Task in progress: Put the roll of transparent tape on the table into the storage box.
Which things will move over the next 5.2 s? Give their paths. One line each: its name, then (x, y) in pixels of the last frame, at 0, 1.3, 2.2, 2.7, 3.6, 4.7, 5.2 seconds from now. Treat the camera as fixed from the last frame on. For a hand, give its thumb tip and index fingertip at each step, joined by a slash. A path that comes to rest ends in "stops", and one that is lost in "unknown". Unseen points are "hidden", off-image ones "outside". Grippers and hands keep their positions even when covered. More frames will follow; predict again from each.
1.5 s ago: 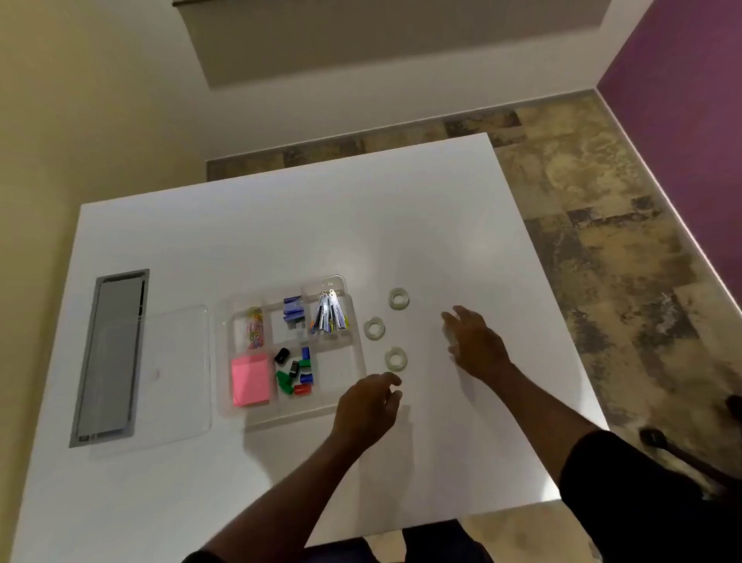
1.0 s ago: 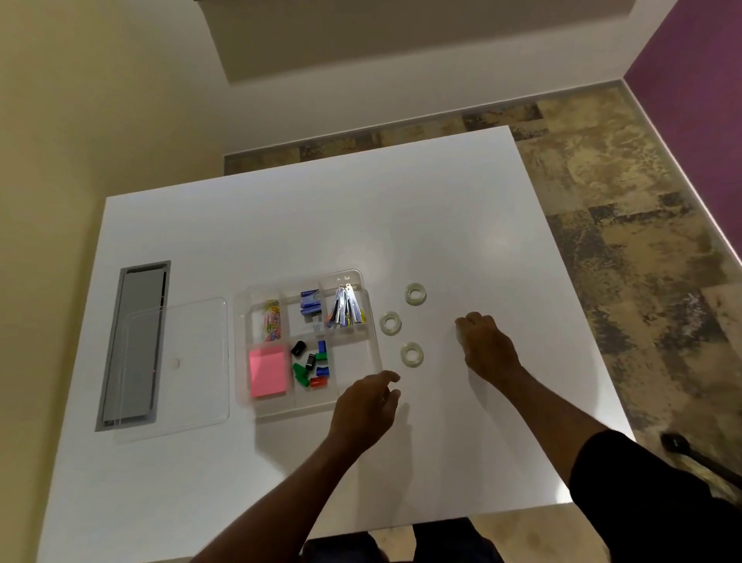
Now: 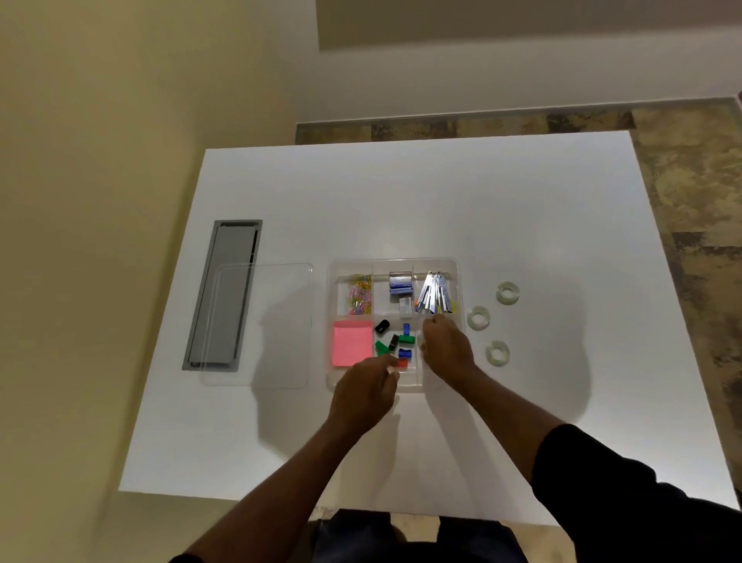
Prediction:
roll of transparent tape: (497, 353) (494, 351) (457, 347) (435, 345) stops
roll of transparent tape: (479, 318) (479, 318) (479, 318) (478, 322) (478, 329) (428, 356) (428, 357)
left hand: (395, 370)/(395, 358) (412, 381)/(412, 371) (392, 381)/(394, 372) (387, 378)/(389, 371) (401, 376)/(402, 369) (386, 385)/(391, 375) (388, 380)/(393, 372)
right hand: (429, 336)/(428, 330) (497, 363)/(498, 349) (441, 346)/(434, 324) (451, 337)/(446, 317) (495, 340)/(483, 329) (433, 356)/(420, 331) (494, 330)/(507, 297)

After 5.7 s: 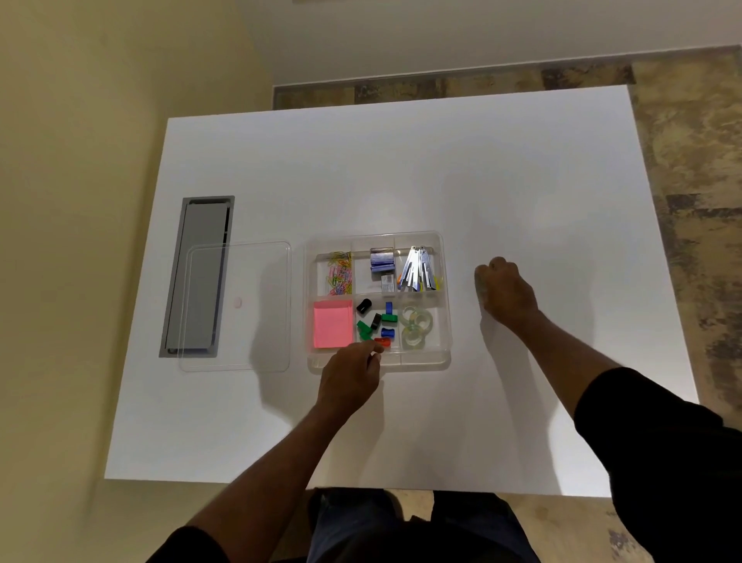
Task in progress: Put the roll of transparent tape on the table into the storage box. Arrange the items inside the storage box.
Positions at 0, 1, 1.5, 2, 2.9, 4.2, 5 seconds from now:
roll of transparent tape: (483, 276) (426, 333) (429, 336) (429, 336) (429, 336) (423, 325) (425, 324)
left hand: (374, 354)/(378, 345) (370, 359)/(373, 352) (370, 365)/(373, 356) (420, 375)/(408, 327) (402, 371)/(392, 331) (391, 375)/(381, 339) (389, 374)/(380, 338)
right hand: (498, 290)/(491, 284) (422, 339)/(421, 315) (443, 334)/(443, 312) (430, 337)/(435, 320) (424, 308)/(434, 315) (419, 316)/(429, 318) (428, 335)/(435, 318)

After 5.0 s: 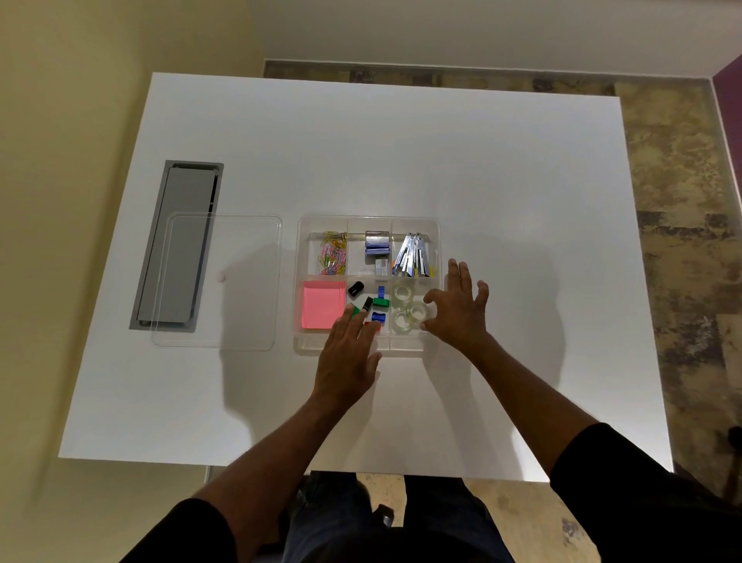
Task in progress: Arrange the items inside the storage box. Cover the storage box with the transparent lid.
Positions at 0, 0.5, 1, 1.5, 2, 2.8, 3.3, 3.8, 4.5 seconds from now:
transparent plastic lid: (220, 280) (220, 280) (220, 280) (220, 280) (220, 280) (216, 281) (208, 287) (189, 237) (355, 251)
left hand: (380, 357)/(374, 321) (379, 356)/(373, 321) (375, 353)/(369, 318) (369, 349)/(365, 314) (344, 334)/(343, 314) (165, 327)/(148, 317) (140, 308)/(144, 310) (132, 217)/(155, 216) (273, 255)/(261, 250)
right hand: (421, 321)/(428, 306) (421, 319)/(419, 311) (437, 313)/(431, 322) (432, 313)/(428, 324) (423, 298)/(420, 305) (227, 321)/(238, 299) (215, 347)/(236, 292) (236, 273)/(227, 246) (409, 253)/(412, 247)

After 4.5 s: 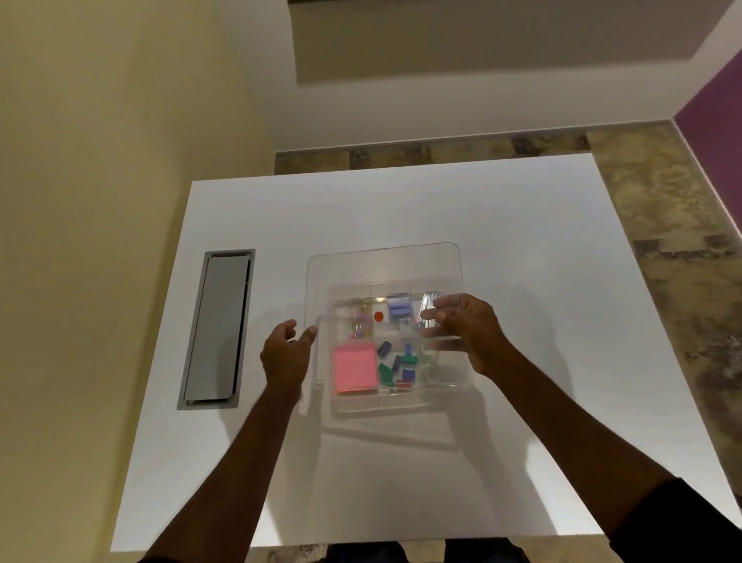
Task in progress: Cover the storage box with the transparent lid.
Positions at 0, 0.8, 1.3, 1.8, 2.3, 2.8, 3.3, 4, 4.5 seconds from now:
transparent plastic lid: (384, 316) (395, 336) stops
left hand: (312, 328)/(300, 324) (331, 353)/(323, 348) (332, 355)/(325, 350) (342, 387)/(331, 383) (343, 392)/(330, 385) (376, 315)/(347, 282) (383, 326)/(349, 286) (374, 353)/(337, 314) (374, 356)/(338, 315)
right hand: (434, 313)/(436, 308) (455, 323)/(463, 316) (461, 326)/(462, 325) (465, 377)/(475, 373) (468, 386)/(474, 381) (414, 317)/(434, 274) (411, 315)/(431, 274) (416, 351)/(451, 306) (416, 354)/(448, 309)

